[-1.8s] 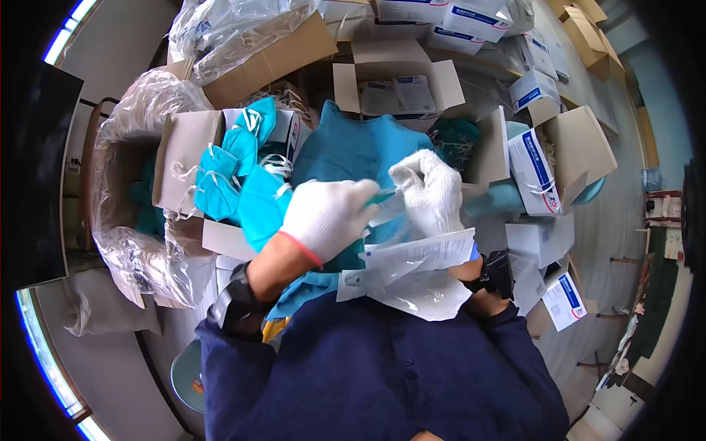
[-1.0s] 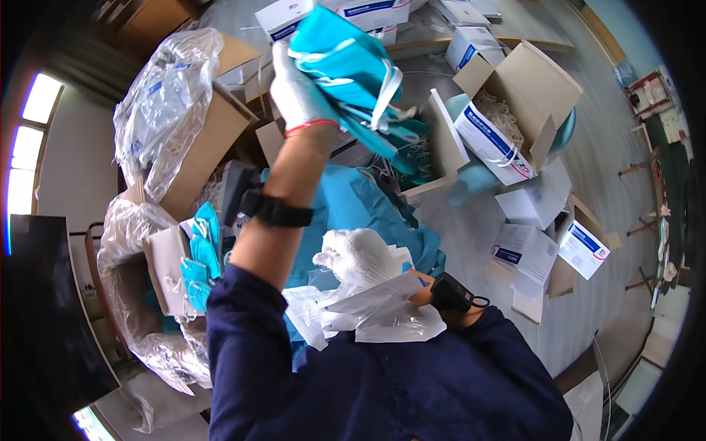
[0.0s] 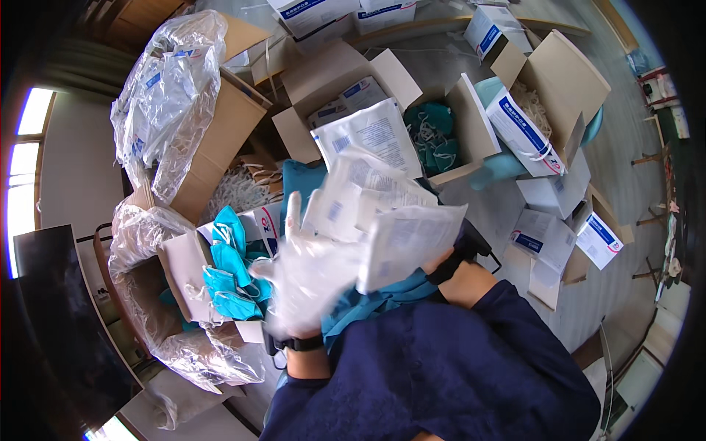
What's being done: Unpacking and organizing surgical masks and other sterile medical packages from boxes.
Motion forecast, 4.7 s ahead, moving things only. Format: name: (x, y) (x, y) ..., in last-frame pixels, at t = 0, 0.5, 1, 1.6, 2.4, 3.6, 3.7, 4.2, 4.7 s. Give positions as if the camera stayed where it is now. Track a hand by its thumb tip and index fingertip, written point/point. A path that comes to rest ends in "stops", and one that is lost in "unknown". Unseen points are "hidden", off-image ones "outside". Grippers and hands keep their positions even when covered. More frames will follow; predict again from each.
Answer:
bunch of empty mask wrappers: (375, 204) (343, 194) (279, 209) (228, 203) (133, 147) (165, 84) (132, 88) (149, 136) (149, 136)
left hand: (277, 249)/(300, 226) (329, 217)/(300, 194) (288, 242)/(292, 228) (218, 222)/(228, 202) (128, 150)/(136, 141) (159, 106)/(160, 102) (122, 114)/(125, 111) (214, 138)/(183, 124) (203, 136)/(186, 120)
right hand: (411, 202)/(389, 190) (356, 223)/(348, 202) (324, 124)/(310, 138) (304, 287)/(294, 281) (219, 81)/(204, 68) (355, 104)/(361, 109) (355, 129)/(365, 128) (325, 145)/(352, 112) (353, 109)/(356, 105)

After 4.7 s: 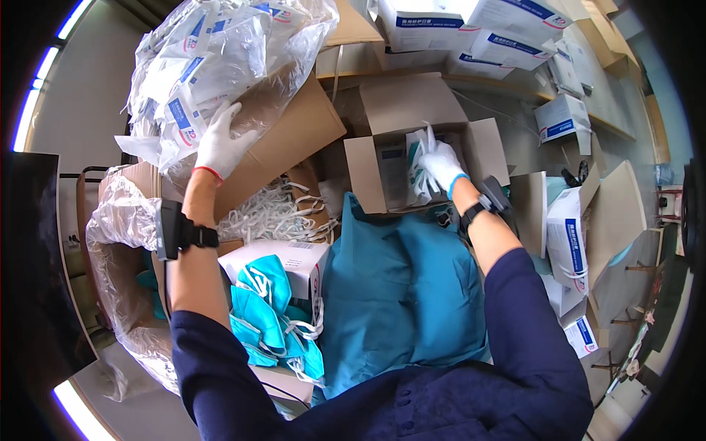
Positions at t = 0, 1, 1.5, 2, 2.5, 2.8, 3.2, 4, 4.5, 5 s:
stack of white mask packets: (421, 163) (399, 313) (405, 353) (411, 371) (394, 366) (395, 375) (395, 375) (395, 375) (411, 356) (396, 364)
bunch of teal masks: hidden hidden hidden hidden hidden hidden (418, 354) (365, 354) (366, 354) (374, 383)
bunch of empty mask wrappers: hidden hidden hidden hidden hidden hidden (437, 365) (418, 368) (427, 374) (433, 382)
left hand: (247, 130)/(230, 99) (392, 301)/(397, 288) (421, 338)/(425, 321) (419, 359)/(417, 354) (465, 396)/(470, 395) outside (427, 370)/(404, 360) (328, 340)/(331, 327) (417, 343)/(415, 332) (423, 362)/(413, 358)
right hand: (424, 159)/(425, 154) (425, 374)/(417, 354) (457, 319)/(453, 306) (435, 351)/(440, 345) (437, 333)/(442, 332) (450, 314)/(456, 313) (452, 327)/(454, 325) (447, 338)/(446, 318) (444, 337)/(443, 332) (438, 356)/(436, 347)

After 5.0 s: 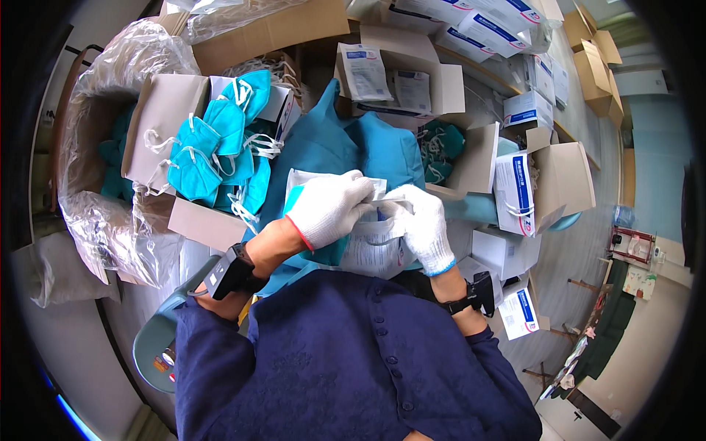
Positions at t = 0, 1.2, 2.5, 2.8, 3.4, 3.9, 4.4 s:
stack of white mask packets: (342, 204) (334, 195) (357, 160) (355, 169) (357, 198) (377, 237) (389, 228)
bunch of teal masks: (314, 226) (302, 235) (285, 218) (309, 248) (230, 181) (302, 186) (363, 218)
bunch of empty mask wrappers: (377, 245) (422, 255) (427, 230) (408, 235) (382, 246) (371, 251) (401, 246)
left hand: (371, 206)/(361, 201) (379, 272)/(376, 238) (340, 204)/(347, 194) (334, 186)/(335, 182) (343, 180)/(348, 146) (385, 200)/(378, 194) (364, 277)/(385, 273)
right hand: (386, 206)/(385, 198) (419, 175)/(413, 189) (390, 186)/(388, 183) (398, 179)/(398, 182) (401, 189)/(398, 179) (403, 192)/(411, 186) (412, 157)/(414, 162)

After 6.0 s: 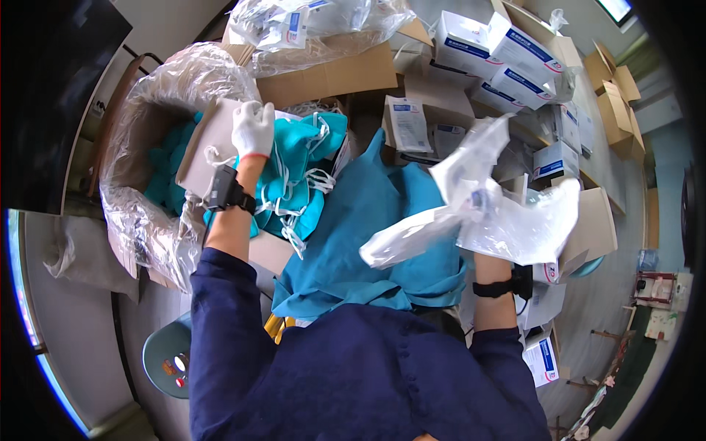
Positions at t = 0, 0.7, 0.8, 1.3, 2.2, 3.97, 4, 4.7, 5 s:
bunch of teal masks: (287, 149) (259, 165) (259, 165) (259, 165) hidden hidden hidden hidden hidden
bunch of empty mask wrappers: (485, 209) (362, 129) (361, 114) (263, 0) (283, 30) hidden hidden hidden hidden
white mask packet: (409, 125) (409, 125) (409, 125) (409, 125) (398, 142) hidden hidden hidden hidden
stack of white mask packets: hidden hidden hidden hidden (447, 140) (395, 248) (394, 249) (408, 250) (411, 250)
left hand: (260, 112)/(250, 114) (379, 184)/(363, 142) (374, 142)/(359, 121) outside/(252, 7) (391, 143)/(386, 142) (401, 243)/(411, 221) (402, 244)/(411, 223) (411, 248)/(407, 242) (423, 253)/(417, 252)
right hand: (488, 196)/(477, 187) (399, 120)/(399, 114) (379, 122)/(386, 117) (435, 134)/(435, 140) (425, 156)/(462, 151) (422, 248)/(429, 228) (423, 247)/(430, 228) (430, 239)/(434, 238) (433, 239)/(434, 244)

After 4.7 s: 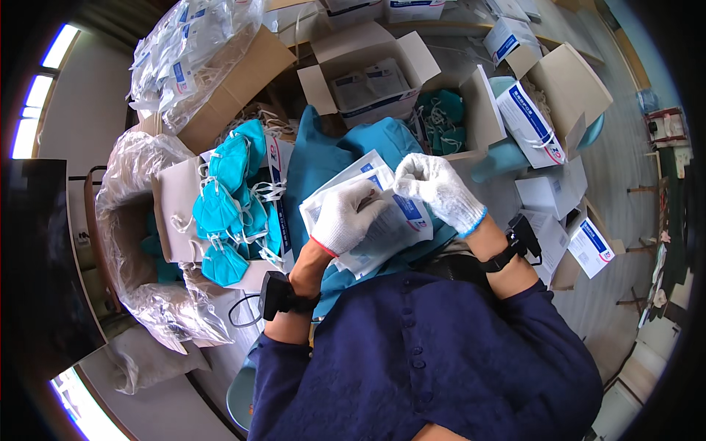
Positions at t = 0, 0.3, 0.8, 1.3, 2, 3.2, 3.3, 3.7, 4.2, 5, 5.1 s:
stack of white mask packets: (366, 215) (368, 215) (357, 201) (357, 201) (357, 200) (347, 193) stops
teal folded mask: hidden hidden (415, 238) (421, 211) (410, 122) hidden hidden hidden hidden hidden hidden
teal folded mask: hidden hidden hidden hidden hidden hidden hidden (377, 217) (350, 236) (215, 224) (215, 224)
bunch of empty mask wrappers: hidden hidden (412, 240) (391, 253) (398, 228) (398, 254) (397, 252) (389, 243) (396, 249) (401, 236) (398, 244)
left hand: (383, 205)/(377, 201) (396, 204)/(390, 206) (396, 266)/(394, 267) (362, 240)/(347, 250) (382, 184)/(368, 183) (389, 215)/(386, 216) (382, 214)/(378, 214) (356, 230)/(353, 236) (340, 248)/(333, 239) (294, 183)/(290, 169) (345, 184)/(341, 174)
right hand: (396, 188)/(400, 184) (399, 186)/(403, 190) (402, 181)/(410, 181) (406, 189)/(411, 180) (405, 155)/(398, 161) (377, 177)/(379, 184) (377, 176)/(380, 183) (388, 164)/(391, 172) (400, 162)/(400, 169) (388, 202)/(389, 174) (386, 202)/(386, 174)

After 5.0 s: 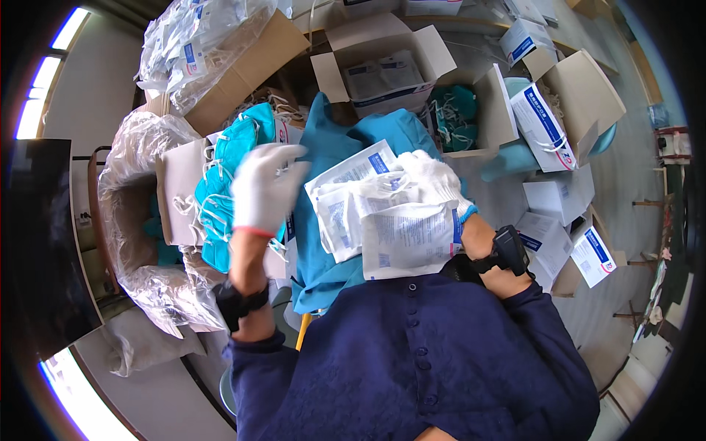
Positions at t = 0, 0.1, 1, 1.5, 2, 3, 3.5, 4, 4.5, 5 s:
stack of white mask packets: (353, 182) (353, 182) (335, 194) (328, 186) stops
bunch of empty mask wrappers: (406, 232) (403, 240) (433, 263) (423, 234) (402, 233) (397, 250) (427, 234) (412, 253) (414, 256) (404, 239)
bunch of teal masks: hidden hidden hidden (374, 205) (373, 179) (321, 194) (338, 260) (348, 251) (324, 222) (224, 222)
left hand: (299, 172)/(295, 158) (352, 176)/(347, 164) (408, 217)/(412, 212) (365, 255)/(341, 257) (348, 182)/(348, 174) (391, 187)/(389, 183) (337, 215)/(337, 213) (314, 193)/(333, 199) (364, 220)/(363, 205) (186, 194)/(192, 173)
right hand: (394, 195)/(396, 167) (392, 196)/(393, 167) (395, 167)/(404, 168) (415, 151)/(423, 151) (411, 160)/(411, 161) (400, 170)/(403, 171) (433, 149)/(433, 153) (396, 204)/(392, 186) (409, 193)/(404, 182) (409, 190)/(412, 188)

